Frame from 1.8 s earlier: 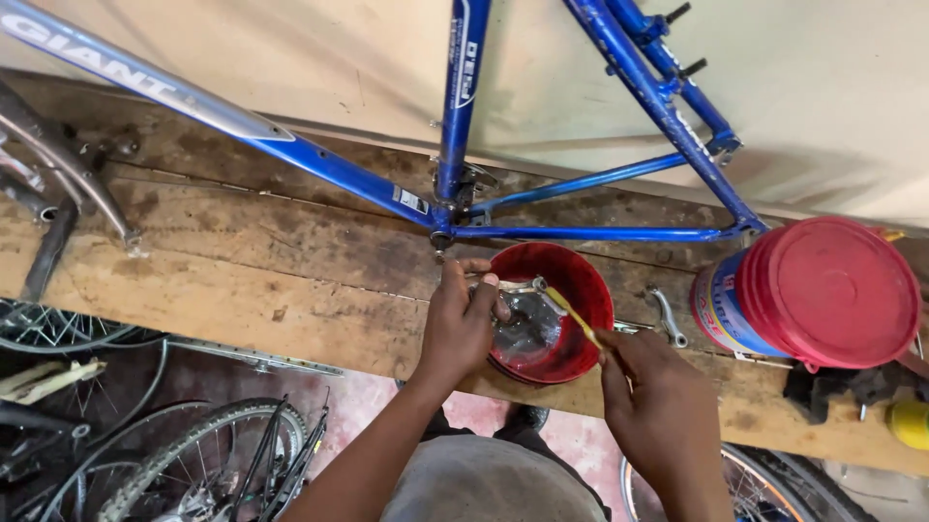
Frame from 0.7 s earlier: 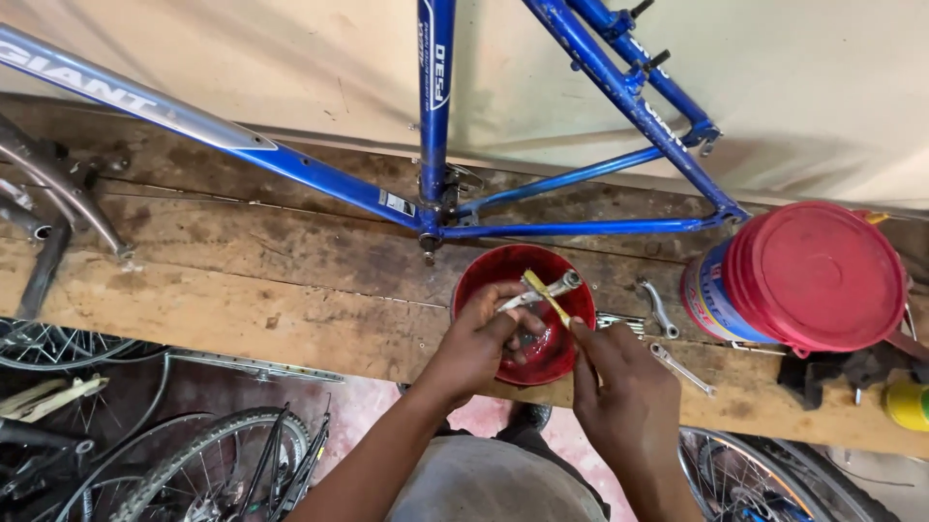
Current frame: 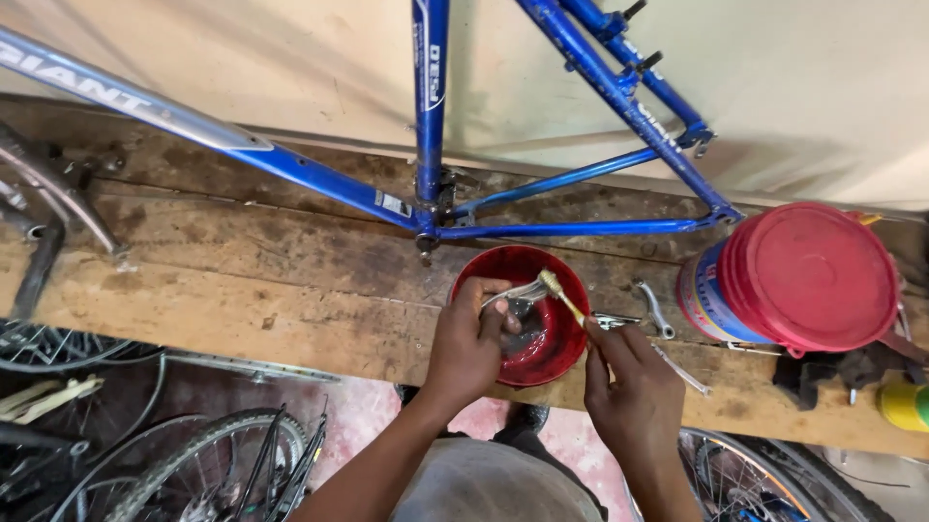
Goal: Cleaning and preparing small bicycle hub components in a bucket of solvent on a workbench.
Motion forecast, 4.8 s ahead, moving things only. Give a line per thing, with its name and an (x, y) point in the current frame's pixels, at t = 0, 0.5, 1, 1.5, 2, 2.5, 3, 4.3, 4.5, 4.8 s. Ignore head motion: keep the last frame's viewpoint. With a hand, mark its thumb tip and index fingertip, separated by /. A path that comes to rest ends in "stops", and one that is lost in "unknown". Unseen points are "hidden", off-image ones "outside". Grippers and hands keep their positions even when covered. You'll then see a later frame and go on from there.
yellow toothbrush: (569, 303) (571, 301) (567, 301) (581, 294) (554, 307) (549, 306) (573, 304) (558, 317) (580, 321) (583, 331)
silver brake arm: (517, 291) (518, 290) (516, 287) (520, 279) (516, 276) (508, 279) (516, 271) (521, 284) (524, 285) (525, 279)
left hand: (500, 300)/(510, 290) (499, 299)/(508, 290) (490, 291)/(500, 286) (495, 295)/(504, 277) (494, 296)/(509, 274) (489, 295)/(500, 277) (493, 301)/(504, 275) (520, 328)/(519, 307) (521, 328)/(521, 305) (489, 329)/(508, 296)
right hand: (594, 340)/(585, 321) (594, 343)/(587, 322) (591, 346)/(583, 327) (599, 336)/(597, 316) (575, 345)/(570, 323) (572, 343)/(564, 324) (596, 342)/(591, 324) (585, 354)/(575, 337) (607, 359)/(600, 341) (610, 369)/(601, 352)

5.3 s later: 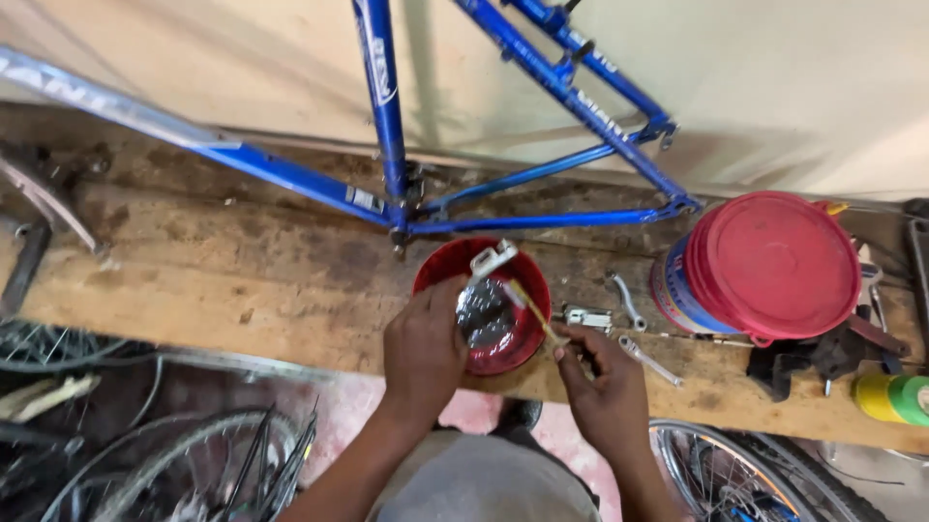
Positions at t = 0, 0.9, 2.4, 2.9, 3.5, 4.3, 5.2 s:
yellow toothbrush: (539, 315) (593, 334) (811, 371) (843, 394) (647, 372) (640, 372) (599, 366)
silver brake arm: (488, 264) (547, 309) (667, 344) (625, 341) (614, 360) (591, 346) (577, 350)
black rag: (801, 362) (801, 362) (825, 351) (802, 375) (600, 372) (599, 369) (582, 389)
left hand: (440, 330)/(464, 281) (497, 324)/(514, 287) (658, 366)/(648, 346) (611, 362)/(602, 345) (602, 384)/(593, 366) (585, 366)/(573, 351) (566, 368)/(559, 355)
right hand: (562, 350)/(556, 330) (605, 355)/(593, 343) (796, 374)/(812, 381) (810, 393)/(813, 401) (632, 396)/(631, 393) (619, 394)/(616, 383) (590, 375)/(591, 366)

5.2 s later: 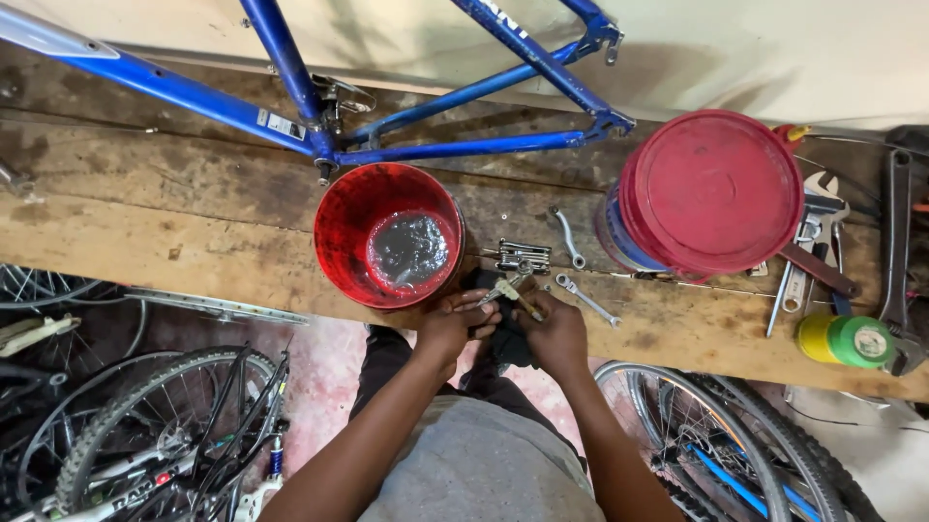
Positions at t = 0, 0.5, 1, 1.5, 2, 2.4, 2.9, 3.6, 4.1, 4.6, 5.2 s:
yellow toothbrush: (523, 303) (538, 292) (506, 264) (533, 230) (492, 280) (501, 278) (546, 241) (547, 275) (530, 283) (534, 270) (564, 266)
silver brake arm: (504, 287) (501, 293) (482, 272) (469, 254) (450, 280) (453, 271) (455, 266) (520, 243) (499, 258) (495, 254) (487, 256)
black rag: (507, 326) (505, 317) (491, 305) (485, 257) (460, 234) (432, 290) (468, 274) (501, 282) (492, 285) (493, 279) (506, 265)
left hand: (490, 305)/(487, 292) (488, 307)/(486, 297) (471, 295)/(460, 286) (457, 279)/(448, 271) (438, 300)/(439, 291) (440, 296)/(442, 287) (444, 294)/(447, 287) (503, 265)/(501, 253) (485, 278)/(486, 266) (483, 278)/(484, 266) (475, 281)/(471, 271)
right hand: (513, 312)/(516, 303) (529, 298)/(535, 293) (504, 275)/(510, 268) (524, 245)/(539, 234) (489, 288)/(493, 279) (503, 292)/(495, 280) (526, 258)/(533, 255) (547, 287)/(550, 277) (528, 290)/(532, 282) (531, 278)/(536, 272) (565, 275)/(572, 278)

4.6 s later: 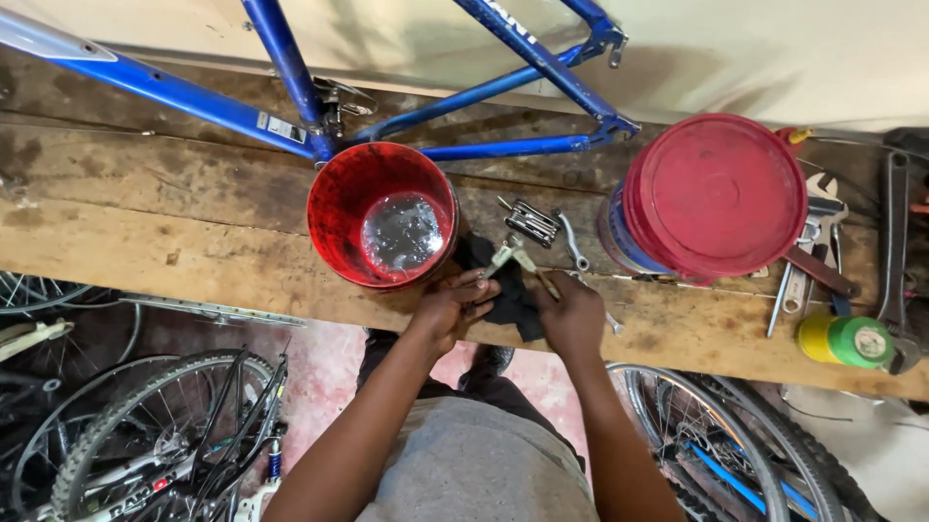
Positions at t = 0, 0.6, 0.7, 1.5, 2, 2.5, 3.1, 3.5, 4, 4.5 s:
yellow toothbrush: (539, 276) (567, 271) (568, 271) (541, 290) (522, 295) (535, 280) (568, 245) (559, 269) (465, 255) (383, 199)
silver brake arm: (498, 260) (490, 261) (493, 264) (504, 277) (497, 284) (488, 295) (485, 294) (463, 292) (425, 290) (425, 290)
silver brake arm: (572, 241) (572, 241) (572, 241) (572, 241) (572, 241) (572, 241) (572, 241) (510, 246) (438, 251) (333, 202)
black rag: (509, 296) (519, 279) (521, 278) (495, 291) stops
left hand: (486, 284)/(487, 272) (479, 287)/(475, 276) (479, 291)/(476, 280) (476, 291)/(479, 288) (473, 297)/(466, 305) (461, 312)/(454, 320) (463, 305)/(458, 296) (511, 284)/(518, 249) (419, 264)/(421, 253) (290, 205)/(288, 211)
right hand: (536, 284)/(540, 278) (569, 280)/(575, 283) (569, 281)/(576, 282) (530, 301)/(537, 285) (522, 315)/(524, 294) (532, 297)/(535, 282) (566, 258)/(577, 258) (541, 284)/(545, 272) (450, 268)/(447, 231) (391, 231)/(395, 200)

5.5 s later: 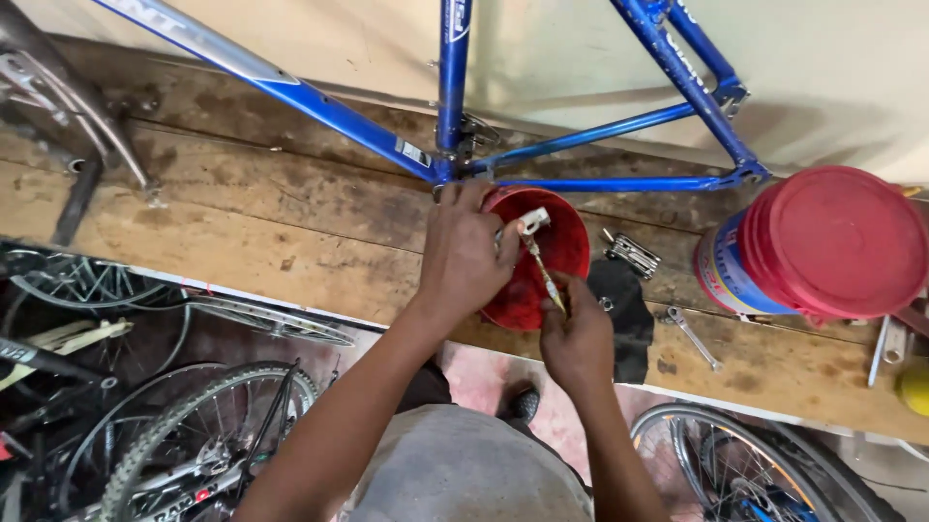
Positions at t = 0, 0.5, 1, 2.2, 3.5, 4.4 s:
yellow toothbrush: (547, 277) hidden hidden hidden (519, 261) (535, 278)
silver brake arm: (525, 223) (521, 255) (504, 244) (486, 234) hidden hidden
small open red bucket: (525, 258) (528, 268) (522, 261) (525, 255) (521, 240) (496, 259)
left hand: (518, 228)/(499, 236) (524, 245)/(510, 261) (505, 229)/(500, 246) (478, 214)/(483, 220) (499, 239)/(481, 238) (491, 285)/(494, 282)
right hand: (548, 301)/(548, 274) (539, 302)/(539, 295) (529, 305)/(526, 302) (537, 295)/(538, 283) (527, 298)/(530, 291) (545, 302)/(547, 296)

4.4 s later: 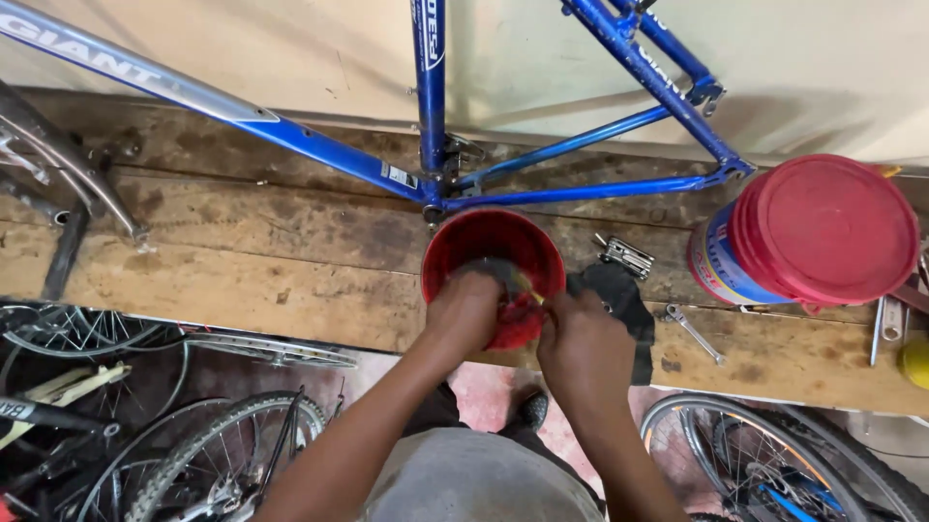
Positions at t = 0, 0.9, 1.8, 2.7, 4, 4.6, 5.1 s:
yellow toothbrush: (534, 296) (526, 313) (543, 314) hidden (466, 255) (474, 247) (515, 249)
silver brake arm: hidden hidden (504, 296) (483, 273) (426, 246) (427, 240) (438, 256)
small open red bucket: (493, 276) (495, 296) (511, 301) (495, 288) (469, 244) stops
left hand: (491, 306)/(494, 301) (479, 305)/(481, 304) (499, 323)/(499, 312) (475, 299)/(487, 289) (436, 243)/(441, 232) (437, 238)/(442, 229) (435, 263)/(441, 249)
right hand: (547, 319)/(548, 312) (546, 344)/(539, 334) (560, 344)/(558, 338) (509, 312)/(514, 327) (471, 298)/(468, 286) (482, 281)/(484, 269) (531, 283)/(530, 263)

